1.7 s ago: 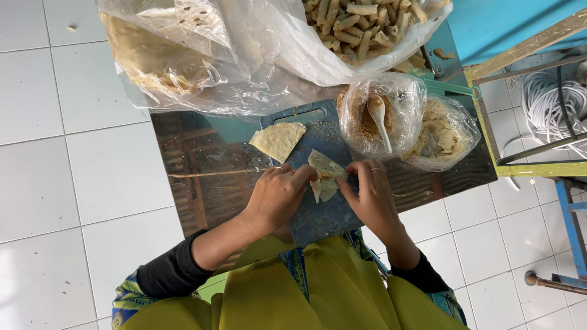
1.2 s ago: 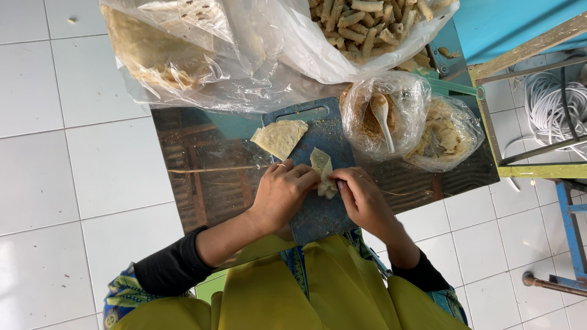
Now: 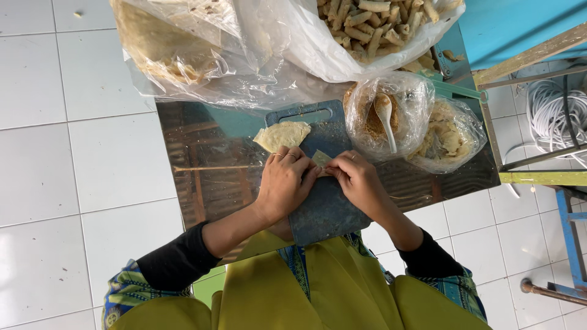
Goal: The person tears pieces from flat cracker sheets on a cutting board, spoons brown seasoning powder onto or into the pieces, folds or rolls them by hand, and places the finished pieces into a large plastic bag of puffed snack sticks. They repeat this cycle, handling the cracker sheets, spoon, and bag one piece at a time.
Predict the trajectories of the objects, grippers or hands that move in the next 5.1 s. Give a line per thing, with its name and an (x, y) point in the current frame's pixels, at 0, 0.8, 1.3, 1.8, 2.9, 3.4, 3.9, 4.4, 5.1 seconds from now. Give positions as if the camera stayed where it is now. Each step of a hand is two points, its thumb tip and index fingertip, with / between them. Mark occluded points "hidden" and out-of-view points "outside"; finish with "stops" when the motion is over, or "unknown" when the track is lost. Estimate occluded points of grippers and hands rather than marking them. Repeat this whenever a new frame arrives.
thin pastry wrapper piece: (322, 164) (319, 163) (317, 158) (310, 150) hidden hidden hidden hidden hidden
layered pale yellow pastry wedge: (283, 136) (283, 136) (283, 136) (287, 139) (283, 127) (286, 130) (292, 131) (298, 127) (291, 133)
left hand: (316, 171)/(310, 168) (314, 171)/(304, 167) (312, 164)/(305, 160) (273, 137)/(269, 123) (288, 140)/(287, 138) (283, 139)/(286, 129) (297, 149)/(291, 136) (291, 142)/(290, 141) (267, 133)/(270, 142)
right hand: (329, 170)/(329, 165) (327, 166)/(330, 159) (326, 161)/(325, 154) (329, 160)/(315, 140) (296, 137)/(291, 125) (296, 144)/(301, 126) (305, 137)/(306, 128) (314, 123)/(316, 109) (318, 119)/(313, 106)

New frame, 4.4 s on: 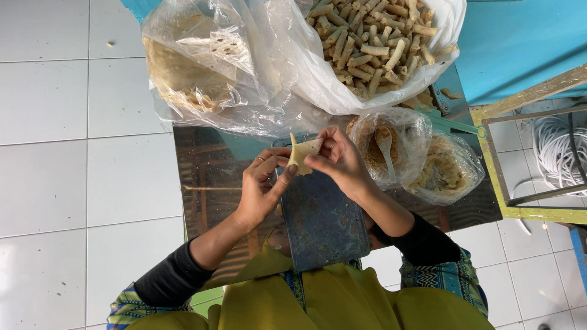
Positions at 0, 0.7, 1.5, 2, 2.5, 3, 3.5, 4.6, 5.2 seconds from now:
layered pale yellow pastry wedge: (301, 155) (294, 159) (298, 163) (298, 162) (283, 147) (274, 143) (274, 143) (294, 170) (294, 170)
thin pastry wrapper piece: hidden hidden hidden hidden (317, 142) (320, 138) (325, 136) (333, 210) (338, 218)
left hand: (293, 169)/(292, 167) (272, 159)/(275, 167) (283, 161)/(282, 170) (278, 161)/(277, 169) (260, 152)/(262, 160) (248, 149)/(253, 158) (243, 153)/(249, 160) (322, 222)/(323, 204) (328, 226)/(329, 207)
right hand: (316, 151)/(318, 139) (320, 148)/(316, 136) (315, 145)/(308, 142) (314, 147)/(309, 140) (329, 133)/(325, 129) (337, 128)/(333, 123) (347, 123)/(342, 118) (447, 185)/(445, 179) (447, 199)/(434, 183)

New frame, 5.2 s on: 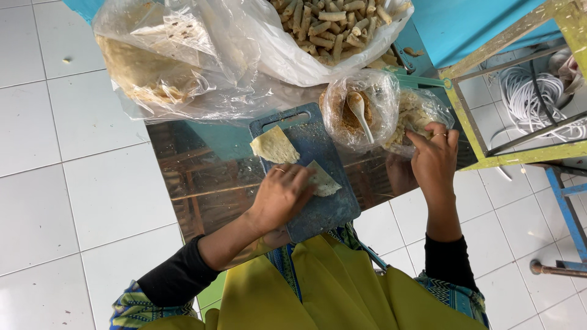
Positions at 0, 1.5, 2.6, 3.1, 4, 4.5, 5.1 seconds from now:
thin pastry wrapper piece: (322, 181) (317, 179) (317, 179) (313, 179) (309, 182) (315, 181) (315, 181)
left hand: (313, 189)/(311, 170) (304, 183)/(298, 170) (303, 180)/(297, 167) (299, 179)/(295, 162) stops
right hand: (422, 146)/(407, 133) (427, 153)/(410, 145) (424, 146)/(409, 140) (336, 173)/(314, 163) (329, 183)/(309, 166) (349, 172)/(319, 158) (330, 188)/(323, 184)

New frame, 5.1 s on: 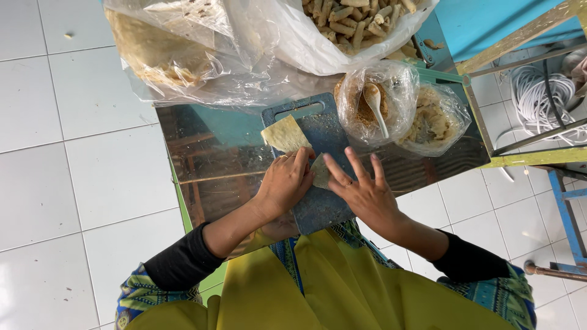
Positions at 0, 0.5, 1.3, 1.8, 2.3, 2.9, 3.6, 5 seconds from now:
white plastic spoon: (375, 106) (376, 106) (377, 111) (384, 120) (349, 173) (366, 159) (373, 109) (373, 109)
left hand: (312, 173)/(310, 157) (318, 179)/(316, 161) (316, 175)/(314, 158) (319, 179)/(316, 159) (320, 185)/(317, 159) (318, 182)/(317, 159) (310, 182)/(323, 165) (319, 181)/(318, 159)
right hand: (345, 182)/(338, 178) (380, 132)/(388, 119) (392, 127)/(392, 121) (414, 137)/(414, 128) (380, 181)/(378, 174) (395, 174)/(397, 172) (339, 176)/(348, 170) (328, 172)/(330, 158)

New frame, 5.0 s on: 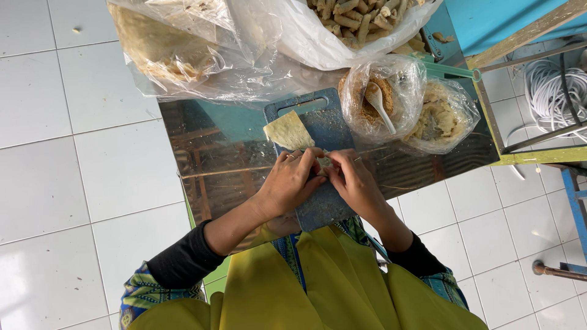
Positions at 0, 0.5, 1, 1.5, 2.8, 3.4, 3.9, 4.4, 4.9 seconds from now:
layered pale yellow pastry wedge: (288, 131) (288, 131) (288, 131) (288, 131) (287, 136) (295, 138) (298, 110) (293, 106) (293, 111)
thin pastry wrapper piece: (324, 165) (326, 161) (327, 160) (325, 159) (325, 143) hidden hidden hidden hidden
left hand: (320, 178)/(319, 156) (319, 176)/(318, 169) (320, 166)/(317, 164) (321, 163)/(313, 160) (268, 137)/(251, 127) (283, 132)/(275, 133) (290, 110)/(286, 102) (285, 112)/(290, 98) (282, 108)/(293, 101)
right hand: (330, 170)/(332, 155) (331, 176)/(335, 168) (331, 170)/(334, 165) (330, 163)/(336, 159) (338, 148)/(337, 133) (310, 94)/(307, 89) (313, 105)/(308, 97) (302, 101)/(295, 93) (306, 103)/(302, 98)

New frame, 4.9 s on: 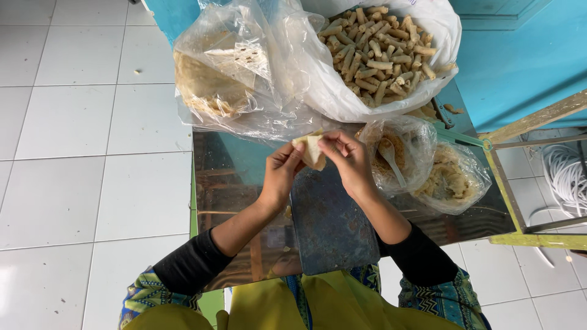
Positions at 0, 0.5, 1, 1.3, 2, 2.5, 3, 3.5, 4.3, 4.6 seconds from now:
layered pale yellow pastry wedge: (311, 151) (294, 146) (280, 138) (292, 141) (302, 156) (297, 155) (308, 152) (323, 153) (306, 150) (304, 150)
lacy perforated pastry wrapper piece: hidden (323, 138) (345, 128) (342, 169) (356, 169) (326, 195) (331, 196) stops
left hand: (301, 145)/(312, 140) (274, 141)/(287, 137) (259, 136)/(271, 132) (283, 141)/(295, 133) (295, 153)/(309, 147) (291, 153)/(305, 146) (295, 152)/(310, 151) (304, 151)/(307, 148) (286, 146)/(299, 147) (287, 144)/(298, 148)
right hand: (323, 143)/(320, 138) (349, 130)/(344, 129) (369, 123)/(364, 123) (345, 187)/(343, 173) (353, 168)/(359, 158) (323, 216)/(326, 183) (311, 169)/(316, 155) (335, 150)/(331, 146) (352, 139)/(348, 137) (365, 133)/(360, 131)

